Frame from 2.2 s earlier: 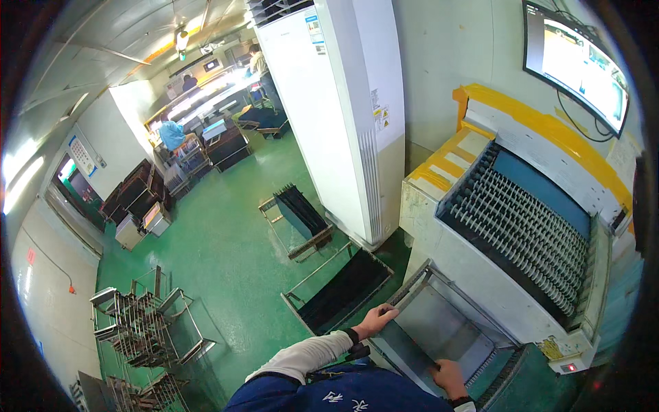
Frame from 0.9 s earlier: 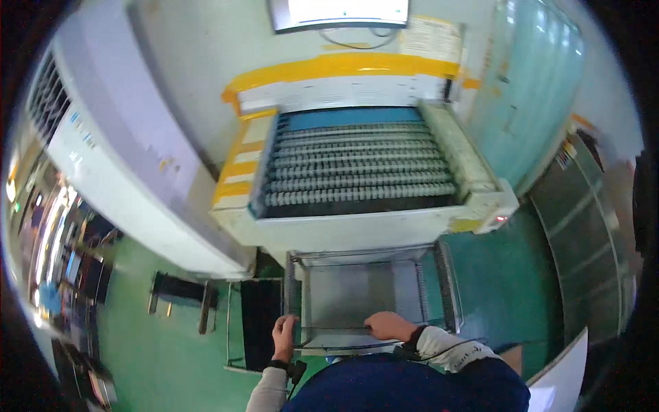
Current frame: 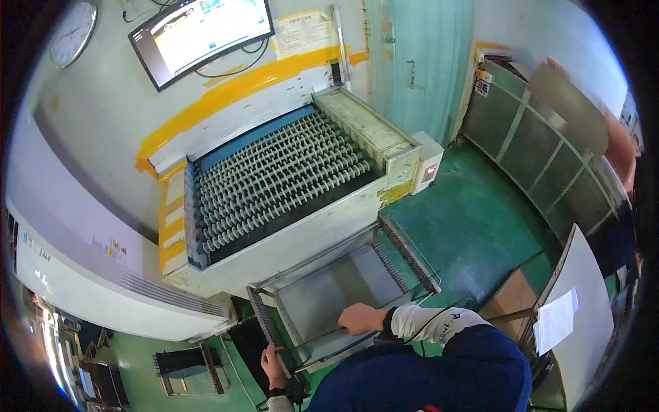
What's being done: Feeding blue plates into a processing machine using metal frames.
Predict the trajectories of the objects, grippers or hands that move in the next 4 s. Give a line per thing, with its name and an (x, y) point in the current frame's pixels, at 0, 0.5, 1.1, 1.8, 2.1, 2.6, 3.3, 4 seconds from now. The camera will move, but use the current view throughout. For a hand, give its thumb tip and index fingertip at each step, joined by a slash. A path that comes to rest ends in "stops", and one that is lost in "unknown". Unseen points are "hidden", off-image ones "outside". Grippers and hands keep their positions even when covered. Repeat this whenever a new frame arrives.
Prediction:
blue plate: (348, 327) (346, 329) (344, 317) (316, 268) (341, 205) (299, 189) (264, 169) (257, 166)
left hand: (269, 347)/(280, 349) (266, 352)/(274, 349) (297, 367)/(293, 368) (302, 362)/(301, 366) (302, 361)/(300, 363) (300, 364)/(302, 366) (300, 386)/(301, 383) (298, 376)/(298, 375)
right hand: (349, 330)/(348, 325) (348, 332)/(347, 329) (342, 312)/(339, 308) (357, 252)/(350, 233) (398, 197)/(395, 188) (350, 187)/(349, 191) (286, 188)/(289, 189) (277, 195)/(279, 185)

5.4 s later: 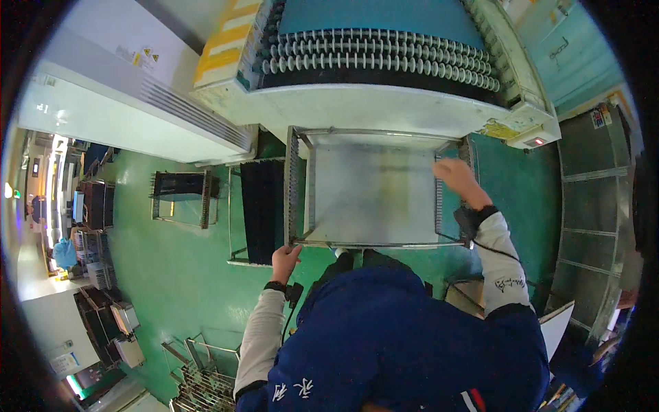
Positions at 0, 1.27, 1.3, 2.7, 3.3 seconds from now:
slotted metal frame rack: (377, 190) (364, 193) (364, 193) (381, 189) (395, 195)
left hand: (300, 248)/(295, 254) (331, 248)/(340, 252) (331, 247)/(341, 253) (310, 215)/(295, 207) (317, 239)/(312, 226)
right hand: (436, 168)/(438, 169) (340, 131)/(348, 141) (336, 130)/(345, 141) (460, 160)/(465, 157) (472, 186)/(480, 188)

